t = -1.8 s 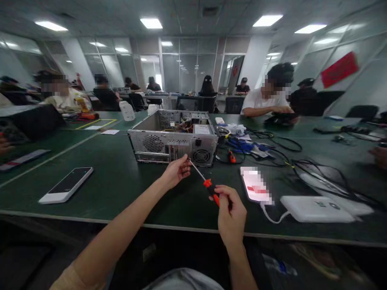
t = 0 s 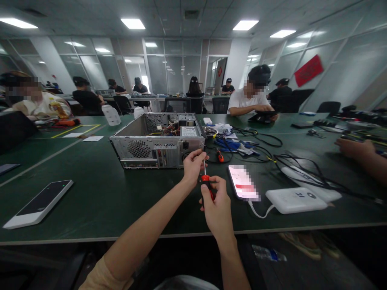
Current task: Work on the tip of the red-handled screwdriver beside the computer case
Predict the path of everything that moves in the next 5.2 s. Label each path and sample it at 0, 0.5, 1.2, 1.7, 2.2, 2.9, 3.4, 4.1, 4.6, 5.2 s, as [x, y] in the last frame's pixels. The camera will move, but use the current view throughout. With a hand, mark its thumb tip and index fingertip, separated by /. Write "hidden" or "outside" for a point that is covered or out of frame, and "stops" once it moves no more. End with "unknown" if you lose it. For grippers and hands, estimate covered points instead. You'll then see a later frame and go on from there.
red and black screwdriver: [206, 180] [205, 177] [211, 171] [206, 175] [202, 174] [204, 175] [208, 175] [206, 175] [209, 175] [213, 173]
left hand: [206, 152]/[203, 150] [206, 155]/[200, 147] [205, 155]/[210, 156] [205, 154]/[207, 159] [202, 153]/[208, 159] [207, 159]/[212, 166] [210, 164]/[220, 162] [213, 162]/[216, 161] [212, 163]/[218, 159] [209, 168]/[218, 170]
right hand: [204, 185]/[208, 180] [205, 176]/[208, 176] [215, 171]/[209, 170] [212, 178]/[211, 178] [204, 182]/[208, 173] [196, 190]/[209, 179] [214, 181]/[208, 193] [205, 185]/[209, 193] [220, 181]/[213, 191] [228, 179]/[213, 196]

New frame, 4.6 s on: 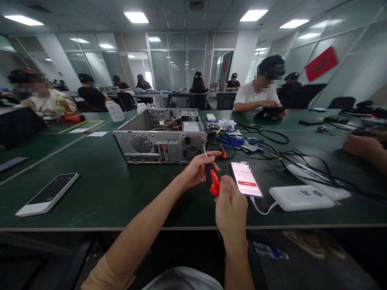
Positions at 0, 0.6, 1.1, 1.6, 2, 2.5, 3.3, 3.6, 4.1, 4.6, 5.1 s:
left hand: [214, 158]/[220, 154] [211, 163]/[220, 165] [214, 155]/[208, 167] [208, 155]/[214, 165] [214, 152]/[209, 165] [213, 159]/[218, 166] [212, 160]/[218, 167] [217, 158]/[215, 166] stops
right hand: [222, 176]/[214, 187] [230, 174]/[214, 191] [204, 182]/[216, 180] [209, 173]/[196, 192] [203, 179]/[213, 173] [224, 174]/[212, 190] [219, 176]/[210, 192] [207, 178]/[220, 175] [208, 179]/[219, 180] [216, 174]/[216, 177] [208, 180]/[208, 174]

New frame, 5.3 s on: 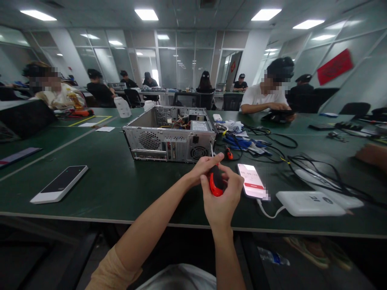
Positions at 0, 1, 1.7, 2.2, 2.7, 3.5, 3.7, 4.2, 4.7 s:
left hand: [223, 154]/[217, 168] [217, 148]/[218, 163] [221, 155]/[214, 170] [226, 154]/[220, 169] unknown
right hand: [208, 178]/[218, 168] [219, 171]/[218, 171] [214, 180]/[213, 175] [229, 173]/[223, 165] [214, 176]/[221, 162] [214, 181]/[222, 171] [212, 179]/[226, 166] [211, 180]/[232, 166] [217, 176]/[228, 166]

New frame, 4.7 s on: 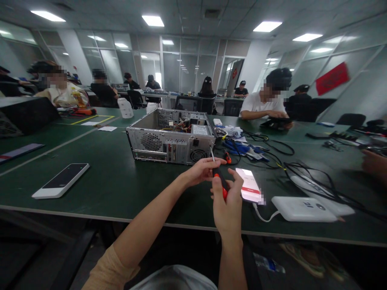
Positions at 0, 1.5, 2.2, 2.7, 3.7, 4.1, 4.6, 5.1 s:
left hand: [222, 163]/[225, 163] [223, 160]/[209, 172] [217, 158]/[214, 170] [219, 158]/[215, 169] [224, 161]/[212, 177] [223, 164]/[212, 174] [220, 161]/[214, 171] [222, 160]/[221, 170]
right hand: [215, 179]/[226, 170] [219, 190]/[214, 177] [219, 180]/[222, 173] [207, 183]/[216, 175] [217, 192]/[206, 184] [214, 192]/[201, 182] [221, 179]/[217, 171] [211, 179]/[227, 172]

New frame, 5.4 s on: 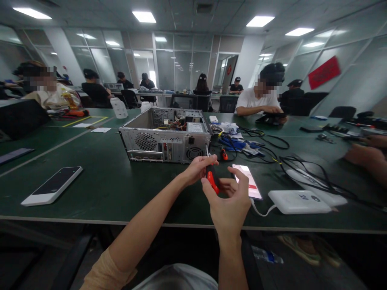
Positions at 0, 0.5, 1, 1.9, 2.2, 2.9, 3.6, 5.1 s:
left hand: [218, 155]/[216, 165] [214, 154]/[211, 165] [215, 153]/[213, 167] [218, 158]/[208, 169] [216, 157]/[211, 167] stops
right hand: [205, 180]/[227, 168] [212, 182]/[217, 173] [212, 179]/[225, 162] [210, 184]/[215, 178] [222, 177]/[223, 167] [207, 182]/[213, 171] [212, 175]/[221, 168] [207, 183]/[214, 167]

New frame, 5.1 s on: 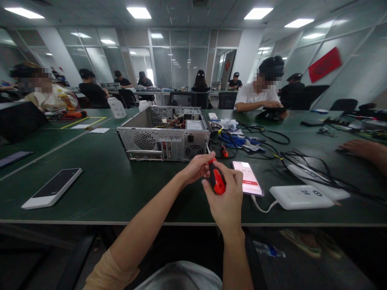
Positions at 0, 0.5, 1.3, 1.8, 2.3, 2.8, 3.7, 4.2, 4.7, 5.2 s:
red and black screwdriver: [214, 168] [215, 167] [214, 169] [213, 171] [215, 171] [216, 172] [235, 163] [224, 172] [203, 179] [204, 178]
left hand: [216, 152]/[214, 164] [214, 152]/[218, 160] [220, 159]/[225, 168] [221, 159]/[217, 171] [221, 158]/[218, 170] [221, 159]/[218, 171] [196, 161]/[194, 162] [196, 170]/[196, 171] [188, 150]/[187, 150] [183, 147]/[184, 147]
right hand: [207, 181]/[214, 164] [214, 177]/[221, 171] [220, 173]/[216, 184] [218, 173]/[211, 186] [224, 172]/[211, 186] [226, 172]/[212, 186] [233, 181]/[229, 175] [226, 184]/[221, 183] [209, 184]/[207, 190] [209, 184]/[206, 190]

